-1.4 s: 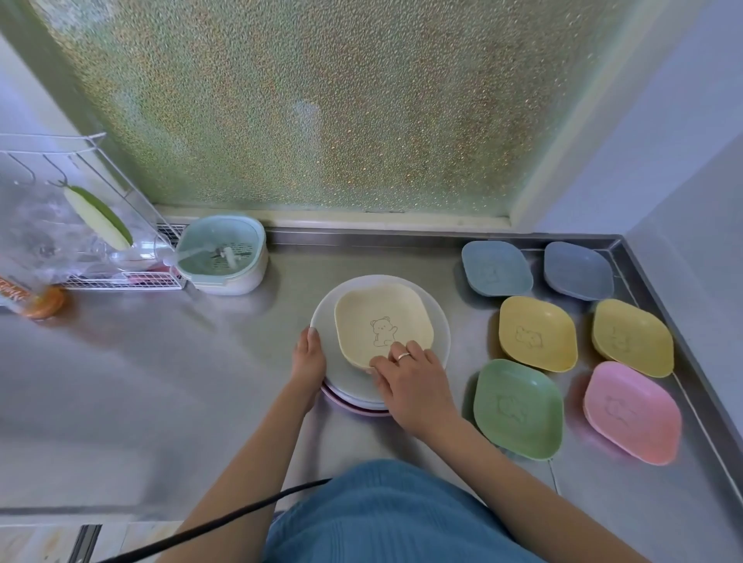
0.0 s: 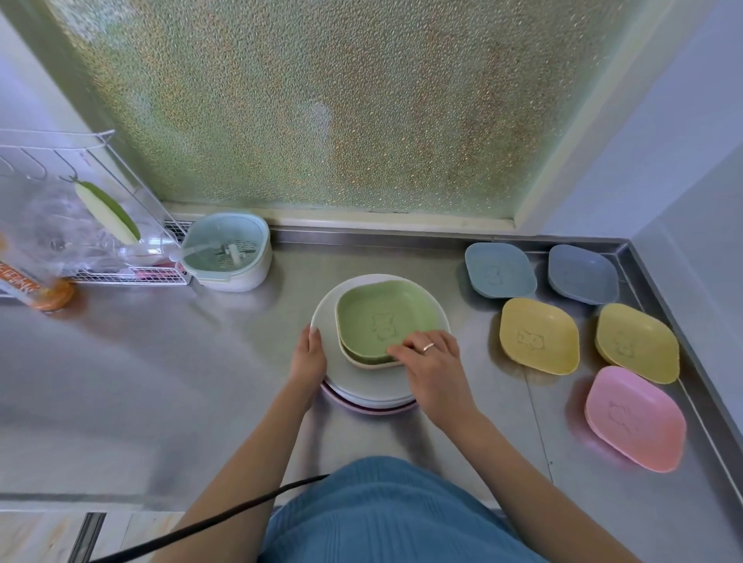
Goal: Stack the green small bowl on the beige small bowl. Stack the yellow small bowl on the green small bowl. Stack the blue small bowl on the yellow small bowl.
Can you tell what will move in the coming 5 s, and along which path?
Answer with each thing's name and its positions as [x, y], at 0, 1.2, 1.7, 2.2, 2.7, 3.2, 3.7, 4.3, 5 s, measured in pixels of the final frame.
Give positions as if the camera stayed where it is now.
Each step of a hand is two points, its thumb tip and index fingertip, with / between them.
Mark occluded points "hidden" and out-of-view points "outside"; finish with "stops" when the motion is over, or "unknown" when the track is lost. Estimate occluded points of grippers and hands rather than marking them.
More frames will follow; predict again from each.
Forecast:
stack of round plates: [380, 344] [383, 340] [421, 326] stops
green small bowl: [387, 319] [429, 306] [429, 306] [429, 306] [429, 306] [429, 306] hidden hidden hidden
yellow small bowl: [539, 337] [539, 337] [539, 337] [537, 338] [533, 351] [536, 323] [443, 297] [457, 292] [457, 292]
blue small bowl: [500, 270] [500, 270] [500, 270] [500, 270] [500, 270] [500, 270] [500, 270] [500, 270] [526, 278]
left hand: [313, 327]/[322, 321] [309, 324]/[319, 320] [358, 295]/[356, 296] [368, 316]/[356, 296] [372, 322]/[363, 299] [371, 322]/[353, 299] [384, 291]/[388, 283] [364, 293]/[357, 279] [370, 311]/[375, 302]
right hand: [415, 362]/[394, 349] [437, 350]/[451, 335] [482, 343]/[485, 332] [521, 374]/[515, 369] [520, 384]/[521, 391] [521, 362]/[538, 365] [459, 330]/[466, 297] [509, 310]/[519, 286] [540, 303]/[535, 302]

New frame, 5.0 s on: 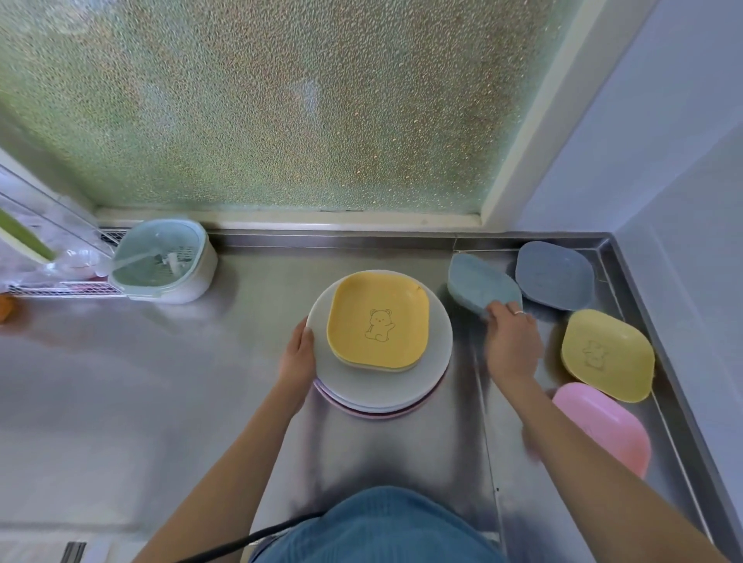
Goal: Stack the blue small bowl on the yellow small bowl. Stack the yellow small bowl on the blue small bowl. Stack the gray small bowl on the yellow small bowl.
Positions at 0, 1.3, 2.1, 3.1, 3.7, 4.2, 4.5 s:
blue small bowl: [483, 286] [421, 322] [421, 322] hidden hidden hidden hidden
yellow small bowl: [607, 355] [607, 355] [533, 316] [421, 321] [424, 325] [424, 325] hidden
gray small bowl: [555, 276] [555, 276] [555, 276] [555, 276] [529, 291] [472, 270] [425, 322]
left hand: [306, 327]/[316, 315] [372, 311]/[376, 294] [373, 310]/[377, 294] [378, 308]/[375, 286] [373, 308]/[380, 281] [376, 306]/[378, 281] [364, 296]/[368, 283]
right hand: [494, 316]/[489, 314] [518, 331]/[546, 317] [502, 335]/[508, 319] [459, 315]/[477, 294] [522, 327]/[519, 326] [490, 326]/[480, 318] [455, 365]/[445, 354]

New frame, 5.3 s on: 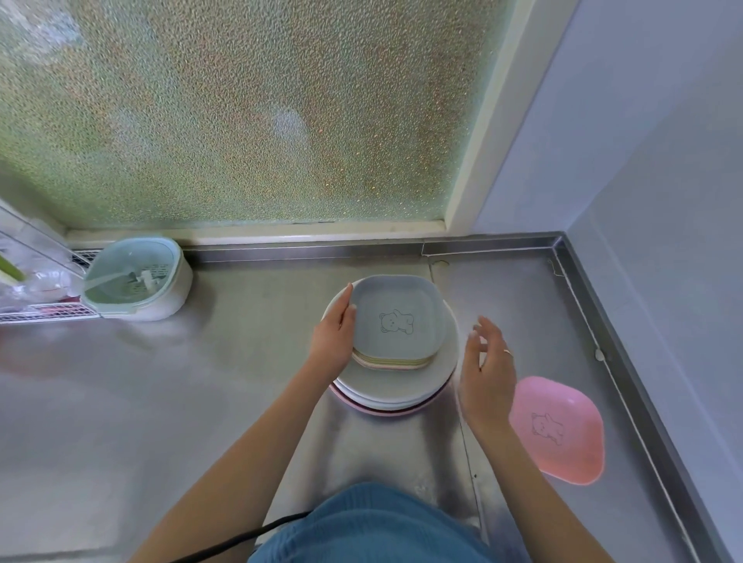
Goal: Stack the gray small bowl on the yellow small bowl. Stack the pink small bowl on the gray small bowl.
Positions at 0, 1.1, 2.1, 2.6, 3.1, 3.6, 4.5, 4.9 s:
stack of round plates: [390, 351] [390, 351] [390, 351] [389, 350] [315, 338] [225, 303] [156, 303] [156, 303]
pink small bowl: [555, 430] [410, 301] [395, 316] [393, 318] [313, 307] [232, 276] [216, 268] [218, 276]
left hand: [350, 303]/[350, 283] [349, 303]/[353, 286] [335, 303]/[331, 286] [324, 336]/[323, 316] [248, 335]/[244, 318] [172, 305]/[171, 288] [192, 295]/[165, 284] [151, 266]/[152, 260]
right hand: [472, 333]/[478, 317] [425, 351]/[394, 328] [458, 318]/[481, 294] [450, 340]/[454, 323] [369, 315]/[372, 294] [289, 291]/[286, 267] [259, 230]/[265, 220] [283, 257]/[270, 270]

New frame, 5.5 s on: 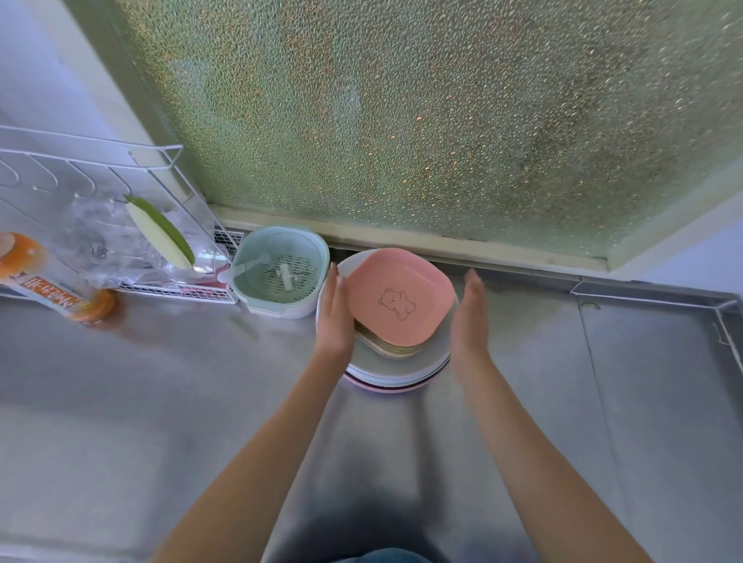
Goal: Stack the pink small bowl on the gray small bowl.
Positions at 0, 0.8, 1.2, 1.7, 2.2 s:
left hand: [341, 277]/[335, 261] [352, 261]/[369, 256] [350, 267]/[370, 256] stops
right hand: [472, 281]/[469, 271] [454, 289]/[443, 274] [453, 280]/[436, 265] [450, 281]/[435, 267] [441, 281]/[428, 265]

